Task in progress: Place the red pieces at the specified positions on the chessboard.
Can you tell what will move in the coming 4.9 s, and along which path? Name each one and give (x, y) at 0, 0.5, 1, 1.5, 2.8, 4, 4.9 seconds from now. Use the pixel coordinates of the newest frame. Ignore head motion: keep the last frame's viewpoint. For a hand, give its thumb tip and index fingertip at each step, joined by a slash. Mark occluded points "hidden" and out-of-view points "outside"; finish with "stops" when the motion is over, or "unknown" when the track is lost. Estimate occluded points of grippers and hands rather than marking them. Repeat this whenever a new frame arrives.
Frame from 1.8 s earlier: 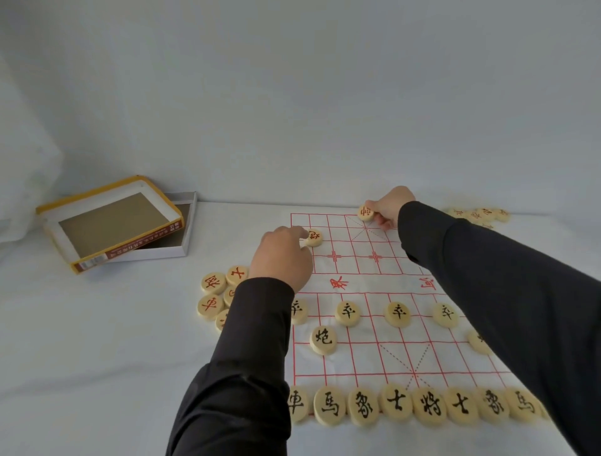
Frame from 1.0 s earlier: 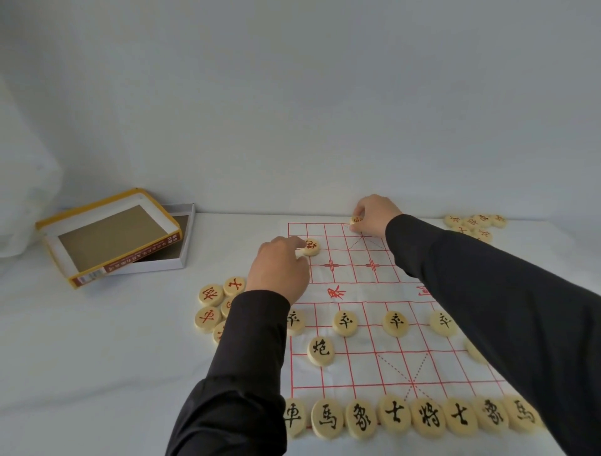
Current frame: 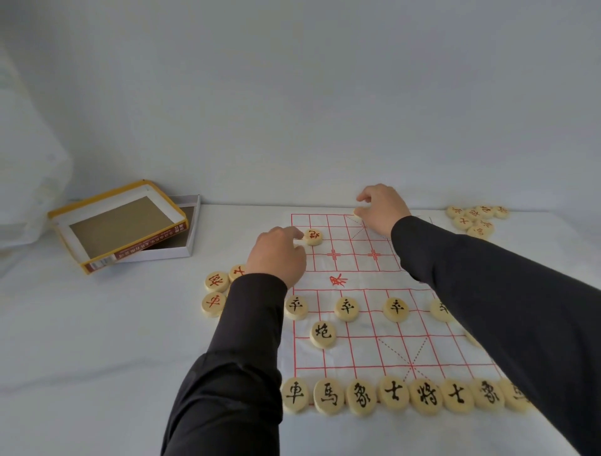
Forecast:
red horse chess piece: (235, 294) (235, 294) (235, 294) (235, 294) (247, 297) (306, 203) (307, 214)
left hand: (296, 241)/(301, 226) (252, 269)/(256, 249) (234, 341)/(212, 267) (245, 329)/(229, 273) (256, 327)/(235, 264) (279, 240)/(271, 225) (263, 234)/(258, 221)
right hand: (357, 206)/(358, 197) (320, 251)/(315, 234) (282, 291)/(260, 259) (255, 313)/(236, 265) (246, 297)/(247, 282) (308, 205)/(317, 205) (321, 203)/(322, 205)

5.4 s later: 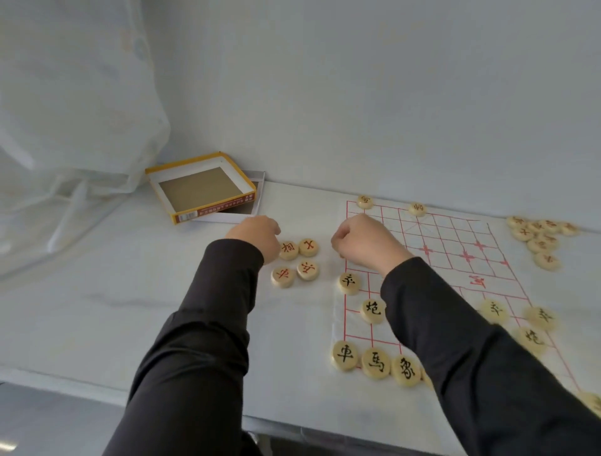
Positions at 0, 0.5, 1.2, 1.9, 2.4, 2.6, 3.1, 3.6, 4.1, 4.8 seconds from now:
red soldier chess piece: (307, 270) (307, 270) (306, 277) (305, 277) (395, 240) (397, 239) (387, 238) stops
red advisor chess piece: (308, 247) (308, 247) (308, 247) (308, 247) (308, 247) (308, 247) (308, 247) (308, 247) (304, 264) (325, 239)
left hand: (270, 238)/(277, 226) (285, 296)/(285, 238) (289, 289)/(283, 248) (284, 290)/(283, 230) (291, 285)/(289, 227) (293, 284)/(290, 226) (295, 285)/(291, 227) (283, 281)/(276, 236) (293, 285)/(286, 244) (310, 271)/(300, 238)
right hand: (340, 239)/(335, 244) (320, 265)/(299, 240) (302, 285)/(297, 253) (300, 281)/(294, 263) (389, 241)/(385, 229) (398, 239)/(388, 229) (386, 241)/(380, 232) (330, 236)/(320, 211) (300, 264)/(296, 249) (320, 241)/(324, 232)

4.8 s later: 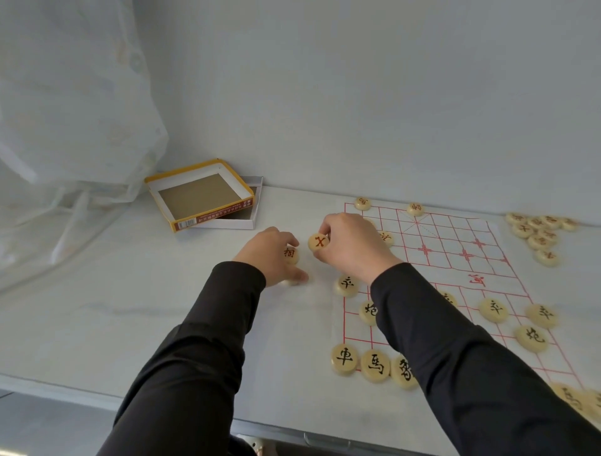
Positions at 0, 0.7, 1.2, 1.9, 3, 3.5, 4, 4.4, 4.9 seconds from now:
red advisor chess piece: (319, 243) (399, 199) (395, 205) hidden (394, 203) stops
red elephant chess piece: (290, 255) (290, 255) (290, 255) (290, 255) (290, 255) (287, 236) (369, 193) (390, 217) (385, 215)
left hand: (309, 274)/(298, 242) (319, 267)/(317, 235) (320, 268)/(316, 235) (299, 267)/(293, 233) (275, 262)/(269, 245) (266, 257)/(258, 249) (293, 252)/(286, 245) (295, 253)/(287, 245) (300, 254)/(292, 245)
right hand: (318, 244)/(321, 235) (399, 199)/(406, 200) (392, 202)/(405, 202) (352, 196)/(346, 197) (307, 244)/(291, 239) (292, 245)/(288, 238) (374, 200)/(368, 194) (403, 216)/(402, 218) (382, 219)/(386, 212)

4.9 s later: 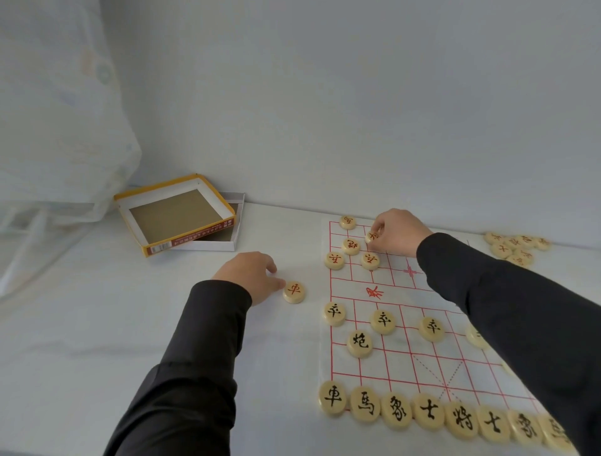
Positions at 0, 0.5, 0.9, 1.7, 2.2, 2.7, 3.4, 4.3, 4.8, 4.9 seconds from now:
red elephant chess piece: (372, 238) (367, 221) stops
red chariot chess piece: (294, 291) (294, 291) (294, 291) (294, 291) (292, 288) (316, 225) (334, 228) (331, 221) stops
left hand: (284, 279)/(275, 268) (286, 276)/(277, 266) (287, 276)/(278, 266) (276, 272)/(270, 264) (264, 266)/(258, 264) (271, 267)/(261, 261) (280, 269)/(271, 262) (282, 269)/(274, 261) (302, 260)/(295, 251) (314, 256)/(307, 246)
right hand: (367, 239)/(371, 231) (367, 221)/(362, 213) (365, 229)/(360, 211) (325, 221)/(318, 208) (284, 292)/(272, 278) (312, 226)/(314, 221) (337, 218)/(338, 214) (321, 218)/(337, 215) (328, 210)/(340, 206) (336, 214)/(347, 217)

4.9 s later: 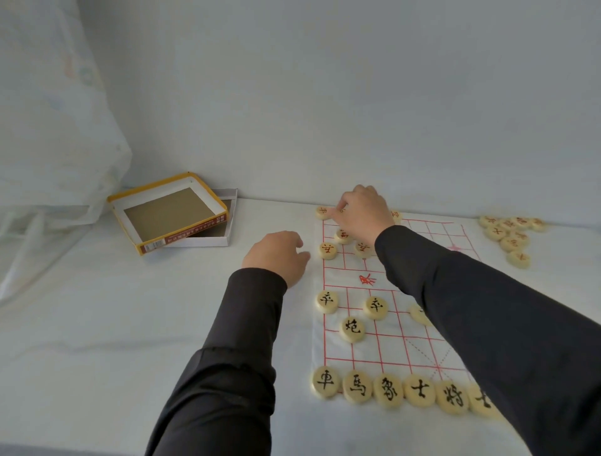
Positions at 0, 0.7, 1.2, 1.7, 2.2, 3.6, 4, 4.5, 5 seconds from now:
bunch of red chess pieces: (510, 233) (510, 233) (510, 233) (506, 233) (516, 235) (585, 228) (585, 228) (585, 228) (587, 242)
left hand: (306, 247)/(300, 239) (418, 254)/(412, 218) (488, 266)/(473, 227) (477, 271)/(462, 235) (466, 267)/(448, 231) (457, 269)/(439, 243) (460, 268)/(444, 242) (464, 257)/(455, 235) (467, 259)/(462, 239)
right hand: (328, 205)/(339, 208) (463, 242)/(457, 228) (506, 226)/(509, 213) (506, 217)/(512, 218) (483, 227)/(475, 216) (466, 222)/(458, 220) (473, 212)/(462, 202) (463, 222)/(458, 233) (508, 239)/(490, 235)

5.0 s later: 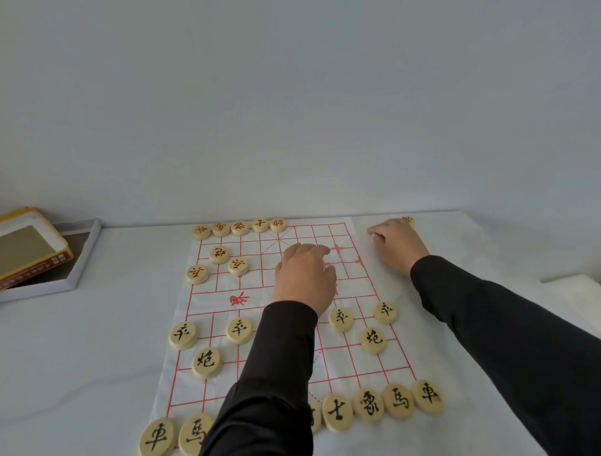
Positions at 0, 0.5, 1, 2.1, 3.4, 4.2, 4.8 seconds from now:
bunch of red chess pieces: (396, 231) (395, 248) (429, 302) (435, 306) (442, 332) hidden hidden
red soldier chess piece: hidden hidden hidden hidden (413, 271) (305, 230) (286, 256)
left hand: (329, 260)/(327, 240) (331, 263)/(330, 244) (356, 287)/(356, 264) (344, 302)/(343, 277) (322, 284)/(320, 266) (278, 260)/(274, 245) (218, 270)/(216, 256)
right hand: (380, 231)/(369, 230) (378, 225)/(382, 219) (402, 258)/(390, 253) (402, 301)/(418, 287) (397, 270)/(404, 256) (300, 223)/(304, 227) (287, 251)/(290, 253)

